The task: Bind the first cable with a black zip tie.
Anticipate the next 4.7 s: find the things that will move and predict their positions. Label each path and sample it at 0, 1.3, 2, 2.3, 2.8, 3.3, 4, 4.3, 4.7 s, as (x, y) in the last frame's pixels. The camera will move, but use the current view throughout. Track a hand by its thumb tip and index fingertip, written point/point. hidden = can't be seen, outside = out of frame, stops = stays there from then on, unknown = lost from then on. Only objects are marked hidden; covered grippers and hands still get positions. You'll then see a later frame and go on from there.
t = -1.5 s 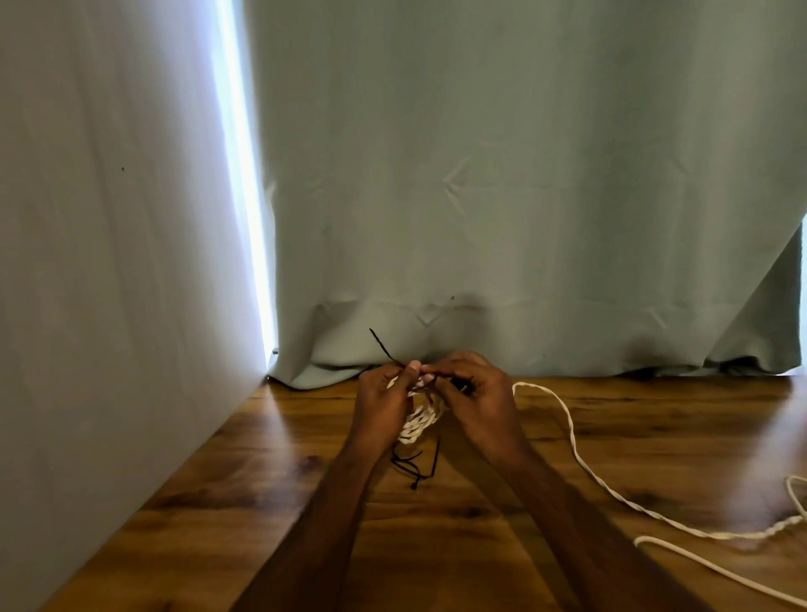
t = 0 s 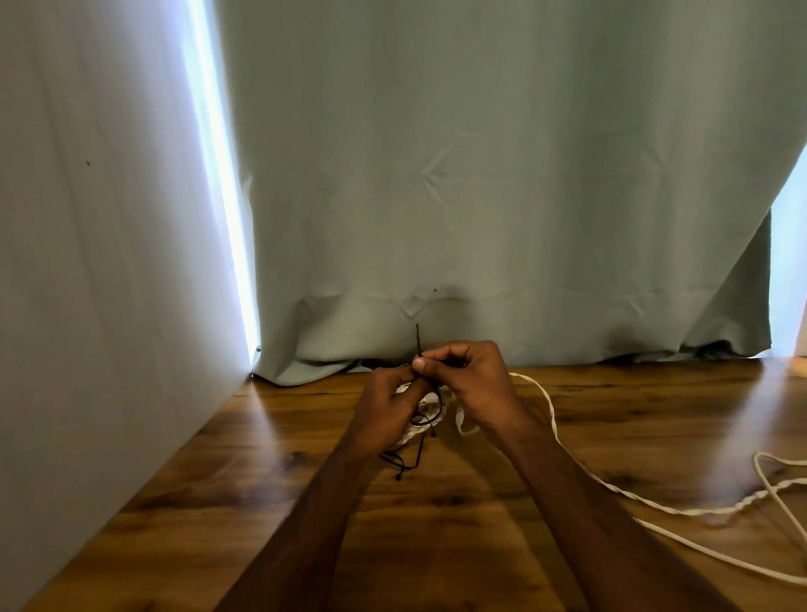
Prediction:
coiled white cable: (424, 414) (390, 396) (393, 384) (402, 396) (396, 394) (401, 399) (352, 377) (348, 377) (355, 379)
black zip tie: (420, 371) (426, 386) (405, 414) (414, 415) (397, 390) (393, 366) (374, 377) (366, 396) (370, 393)
left hand: (428, 373)/(441, 375) (361, 358)/(384, 365) (362, 357)/(377, 350) (385, 359)/(400, 372) (382, 359)/(402, 364) (393, 364)/(410, 373) (333, 352)/(336, 364) (331, 350)/(337, 358) (334, 352)/(345, 361)
right hand: (417, 362)/(418, 359) (437, 342)/(434, 341) (402, 411)/(405, 424) (408, 385)/(408, 402) (399, 403)/(393, 393) (401, 392)/(421, 380) (405, 413)/(400, 413) (406, 417)/(403, 428) (396, 407)/(391, 414)

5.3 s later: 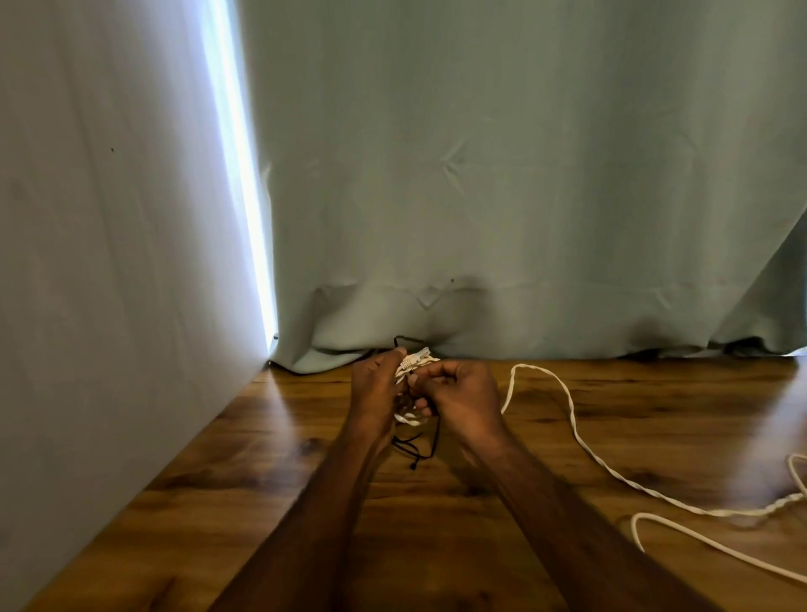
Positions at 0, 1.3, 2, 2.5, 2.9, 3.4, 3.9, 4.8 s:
coiled white cable: (411, 385) (443, 409) (446, 409) (462, 417) (466, 416) (463, 409) (473, 418) (485, 435)
black zip tie: (401, 346) (440, 352) (458, 347) (463, 356) (474, 360) (478, 346) (477, 367) (492, 375)
left hand: (403, 352)/(413, 361) (438, 358)/(447, 386) (442, 362)/(447, 372) (469, 369)/(470, 378) (465, 377)/(472, 386) (464, 356)/(472, 359) (452, 361)/(458, 374) (481, 379)/(485, 397)
right hand: (415, 379)/(413, 380) (432, 355)/(432, 353) (456, 349)/(441, 355) (460, 366)/(462, 350) (476, 353)/(470, 348) (485, 339)/(488, 334) (470, 369)/(458, 374) (500, 323)/(503, 318)

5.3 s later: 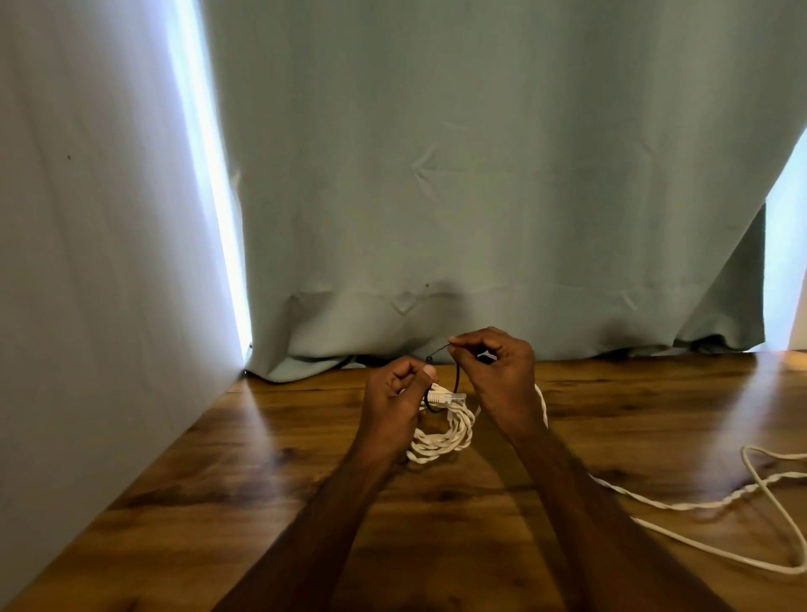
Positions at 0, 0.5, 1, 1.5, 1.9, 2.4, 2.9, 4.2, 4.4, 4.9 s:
coiled white cable: (441, 425) (438, 420) (432, 414) (444, 442) (445, 443) (439, 434) (434, 424) stops
black zip tie: (456, 380) (444, 381) (425, 389) (456, 381) (461, 387) (455, 393) (435, 401) (429, 404) stops
left hand: (430, 366)/(436, 383) (427, 362)/(434, 378) (418, 358)/(429, 372) (443, 386)/(449, 400) (447, 385)/(454, 400) (436, 375)/(444, 389) (423, 367)/(434, 379) stops
right hand: (453, 346)/(451, 340) (441, 356)/(441, 349) (431, 365)/(430, 360) (459, 339)/(461, 341) (477, 348)/(478, 351) (445, 354)/(445, 346) (432, 367)/(430, 359) (427, 368)/(424, 360) (420, 373)/(419, 363) (425, 368)/(420, 360)

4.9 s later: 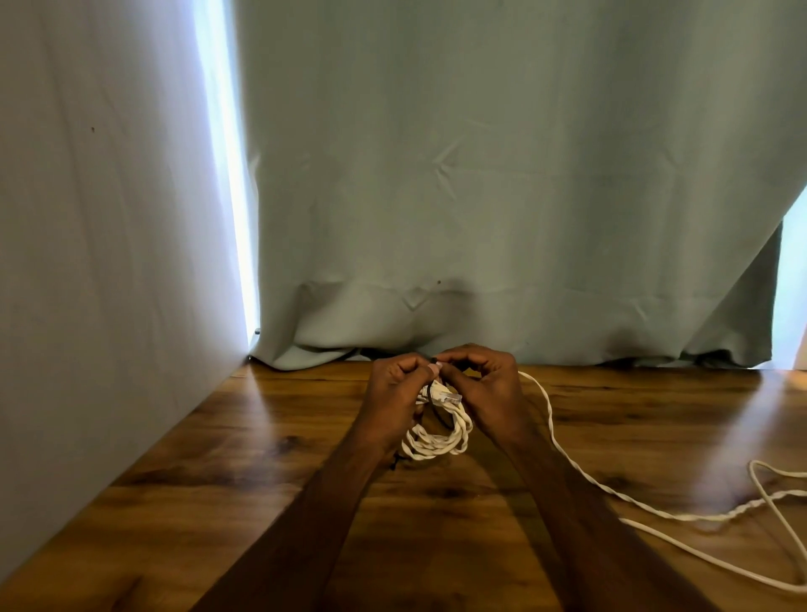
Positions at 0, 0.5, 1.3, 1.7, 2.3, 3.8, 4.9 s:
coiled white cable: (439, 421) (432, 422) (435, 429) (434, 427) (433, 425) (462, 431) (446, 407)
black zip tie: (436, 401) (434, 398) (436, 382) (432, 380) (432, 370) (468, 348) (455, 337)
left hand: (434, 365)/(443, 381) (430, 368)/(441, 377) (431, 379)/(436, 395) (428, 374)/(436, 389) (410, 366)/(413, 382) (463, 388)/(470, 391) (439, 364)/(449, 359)
right hand: (437, 366)/(434, 356) (438, 367)/(427, 354) (443, 342)/(449, 328) (438, 364)/(432, 359) (441, 343)/(438, 336) (479, 329)/(474, 328) (448, 341)/(441, 353)

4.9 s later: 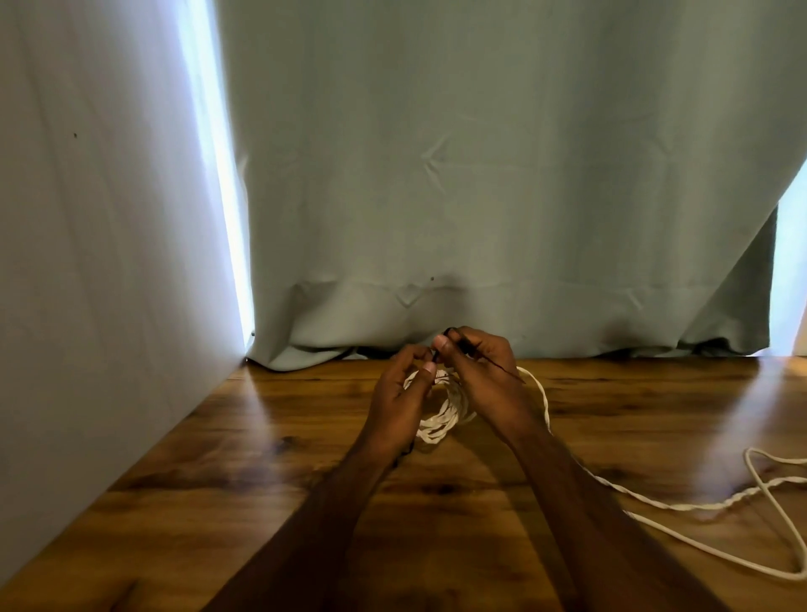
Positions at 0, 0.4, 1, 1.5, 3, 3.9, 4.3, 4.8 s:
coiled white cable: (439, 404) (447, 406) (449, 411) (451, 411) (417, 384) (428, 398) (433, 405) (434, 410)
black zip tie: (446, 333) (450, 342) (449, 339) (457, 340) (432, 385) (428, 394) (441, 345) (434, 360)
left hand: (431, 361)/(441, 355) (438, 370)/(441, 376) (454, 373)/(454, 372) (451, 371)/(451, 372) (410, 356)/(410, 350) (429, 368)/(432, 361) (432, 373)/(434, 369) (435, 380)/(432, 367)
right hand: (439, 338)/(432, 350) (450, 328)/(447, 343) (446, 330)/(441, 339) (458, 325)/(453, 340) (425, 369)/(432, 353) (428, 391)/(416, 383) (443, 356)/(431, 356) (431, 356)/(431, 351)

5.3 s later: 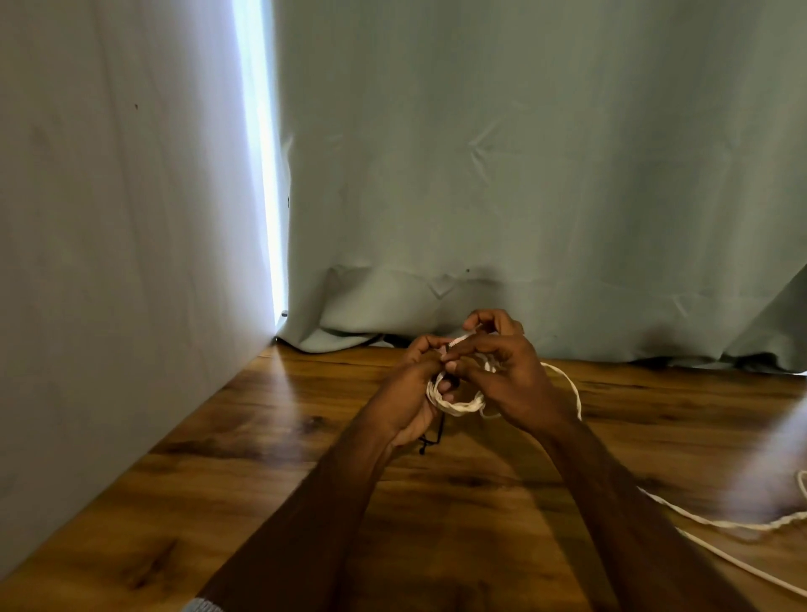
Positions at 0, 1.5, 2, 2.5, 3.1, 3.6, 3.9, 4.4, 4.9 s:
coiled white cable: (459, 377) (473, 389) (460, 375) (477, 389) (481, 388) (480, 397) (481, 397) (487, 403) (490, 407)
black zip tie: (444, 366) (466, 352) (454, 354) (476, 354) (481, 343) (486, 362) (486, 363) (491, 368) (494, 370)
left hand: (452, 358)/(455, 346) (471, 356)/(470, 349) (458, 344)/(458, 339) (477, 357)/(477, 352) (481, 357)/(480, 351) (489, 371)/(485, 357) (489, 372)/(487, 359) (495, 377)/(492, 362) (498, 379)/(495, 366)
right hand: (448, 363)/(444, 354) (504, 327)/(455, 399) (486, 336)/(458, 360) (479, 362)/(465, 368) (487, 337)/(487, 332) (497, 350)/(493, 341) (504, 356)/(497, 351) (510, 363)/(507, 358) (514, 365)/(509, 365)

